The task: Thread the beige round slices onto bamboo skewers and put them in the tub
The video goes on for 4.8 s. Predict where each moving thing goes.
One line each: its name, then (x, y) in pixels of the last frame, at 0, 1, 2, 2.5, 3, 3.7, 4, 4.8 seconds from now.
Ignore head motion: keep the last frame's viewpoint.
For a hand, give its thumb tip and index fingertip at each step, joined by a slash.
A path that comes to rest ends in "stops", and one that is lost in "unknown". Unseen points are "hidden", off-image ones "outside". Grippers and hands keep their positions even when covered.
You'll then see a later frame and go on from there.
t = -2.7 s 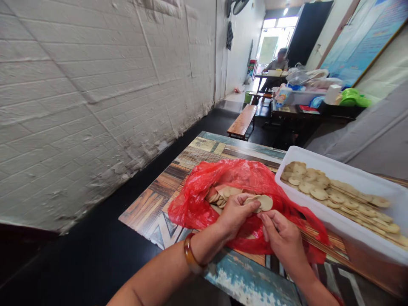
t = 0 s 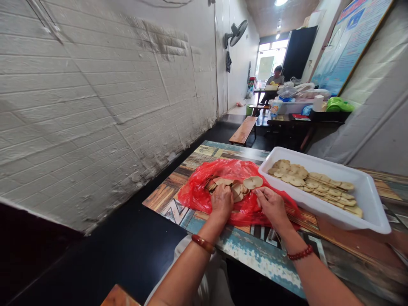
bamboo skewer: (255, 187) (251, 186) (244, 190) stops
beige round slice: (253, 182) (249, 183) (244, 190) stops
beige round slice: hidden (240, 167) (232, 169) (233, 169) (234, 170) stops
left hand: (230, 193)/(231, 193) (241, 169)/(239, 166) (232, 169)/(231, 166) (233, 170)/(232, 167) (235, 171)/(234, 169) (237, 173)/(235, 168) (238, 174)/(236, 169) (234, 170)/(233, 172)
right hand: (257, 190)/(255, 197) (253, 189)/(250, 197) (247, 197)/(247, 204) (247, 196)/(247, 204) (247, 196)/(247, 203) (248, 195)/(247, 202) stops

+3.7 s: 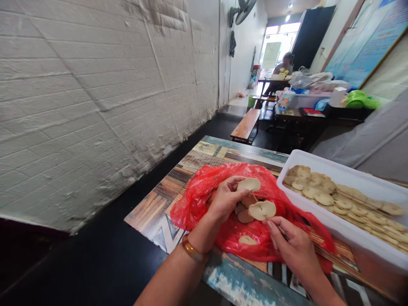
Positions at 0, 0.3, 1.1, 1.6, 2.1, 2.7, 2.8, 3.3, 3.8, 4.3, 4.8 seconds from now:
beige round slice: (262, 210) (263, 210) (263, 209) (263, 209) (263, 209) (263, 209) (263, 209) (264, 209) (263, 207) (259, 202) (260, 202)
beige round slice: (249, 185) (251, 187) (251, 188) (254, 189) (255, 191) (256, 192) (257, 192) (260, 194) (259, 193) (250, 189) (253, 188)
left hand: (253, 191)/(249, 182) (255, 193)/(251, 183) (249, 187)/(246, 186) (251, 189)/(247, 188) (253, 189)/(251, 188) (254, 189)/(253, 192) (255, 190)/(253, 193) (259, 194)/(256, 198) (258, 194)/(261, 192) (255, 191)/(256, 189) (252, 188)/(253, 187)

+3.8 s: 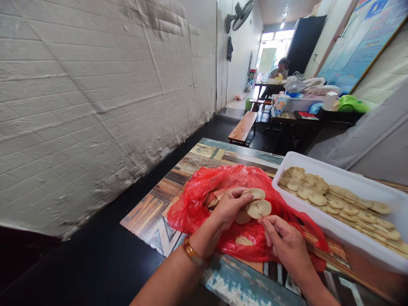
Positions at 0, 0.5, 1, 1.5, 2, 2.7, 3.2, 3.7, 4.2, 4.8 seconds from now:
beige round slice: (259, 208) (255, 203) (256, 203) (255, 203) (252, 201) (254, 202) (255, 202) (260, 204) stops
beige round slice: (254, 195) (247, 191) (249, 190) (247, 190) (245, 189) (247, 190) (250, 190) (254, 191) stops
left hand: (254, 195)/(257, 194) (250, 192)/(252, 190) (247, 189)/(249, 189) (253, 194)/(254, 189) (248, 188)/(250, 189) (249, 189)/(252, 188) (252, 189)/(254, 189) (259, 194)/(258, 189) (265, 200)/(259, 191) (264, 199)/(258, 189)
right hand: (263, 222)/(261, 232) (261, 223)/(259, 231) (262, 222)/(260, 232) (261, 222)/(257, 225) (260, 223)/(259, 234) (261, 222)/(259, 232) (262, 219)/(257, 229) (265, 216)/(260, 223) stops

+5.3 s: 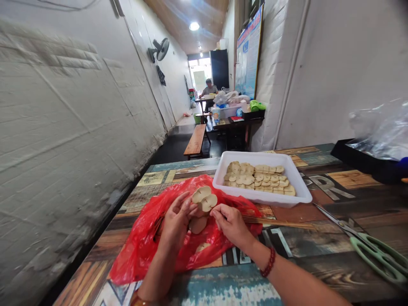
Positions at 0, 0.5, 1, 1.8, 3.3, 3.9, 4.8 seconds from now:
bamboo skewer: (211, 207) (218, 204) (219, 204) (217, 203) (205, 220) stops
beige round slice: (209, 202) (215, 200) (216, 199) (214, 199) (205, 220) stops
beige round slice: (201, 195) (209, 190) (210, 190) (209, 191) (198, 211) stops
beige round slice: hidden hidden hidden (196, 208) (179, 198) (182, 198) (182, 199)
left hand: (191, 203)/(189, 195) (186, 224)/(188, 221) (191, 220)/(189, 219) (193, 208)/(189, 207) (181, 201)/(178, 195) (182, 202)/(180, 193) (185, 201)/(180, 191)
right hand: (213, 212)/(211, 221) (221, 209)/(220, 216) (222, 209)/(223, 218) (221, 208)/(218, 215) (210, 229)/(211, 231) stops

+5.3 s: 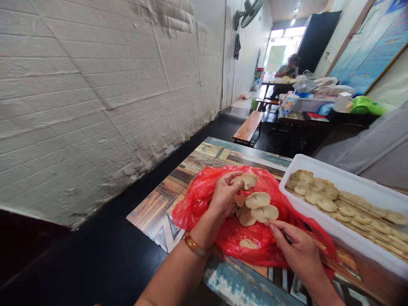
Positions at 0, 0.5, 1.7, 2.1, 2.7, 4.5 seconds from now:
beige round slice: (265, 213) (265, 213) (265, 213) (265, 213) (265, 212) (256, 205)
beige round slice: (258, 201) (259, 200) (258, 200) (258, 201) (260, 200) (250, 194)
left hand: (247, 182)/(244, 175) (248, 184)/(245, 174) (247, 183)/(245, 176) (249, 184)/(247, 178) stops

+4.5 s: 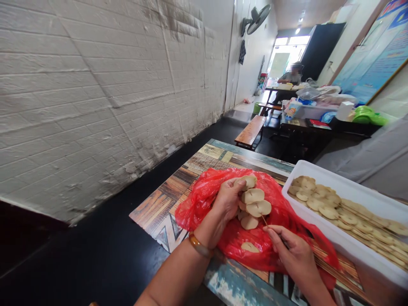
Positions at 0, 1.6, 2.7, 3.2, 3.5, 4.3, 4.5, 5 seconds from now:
bamboo skewer: (263, 218) (265, 218) (266, 214) (266, 214) (268, 215) (271, 215) (266, 218) (262, 218)
beige round slice: (259, 208) (261, 208) (263, 202) (264, 203) (267, 206) (272, 216) (266, 218) (262, 219)
beige round slice: (253, 196) (256, 196) (258, 190) (260, 192) (263, 194) (269, 204) (261, 205) (257, 206)
beige round slice: (247, 182) (249, 185) (251, 179) (251, 179) (253, 179) (256, 177) (251, 180) (246, 182)
left hand: (248, 179)/(251, 184) (256, 186)/(252, 187) (264, 191)/(263, 193) (263, 191)/(264, 195) (266, 193)/(269, 198) (268, 194)/(268, 197) (250, 180)/(253, 182) (247, 179)/(250, 181)
right hand: (270, 232)/(265, 232) (273, 230)/(268, 233) (271, 229)/(267, 234) (272, 228)/(268, 236) (273, 228)/(268, 235) (276, 227)/(274, 239) (270, 229)/(269, 241) (268, 232)/(265, 239)

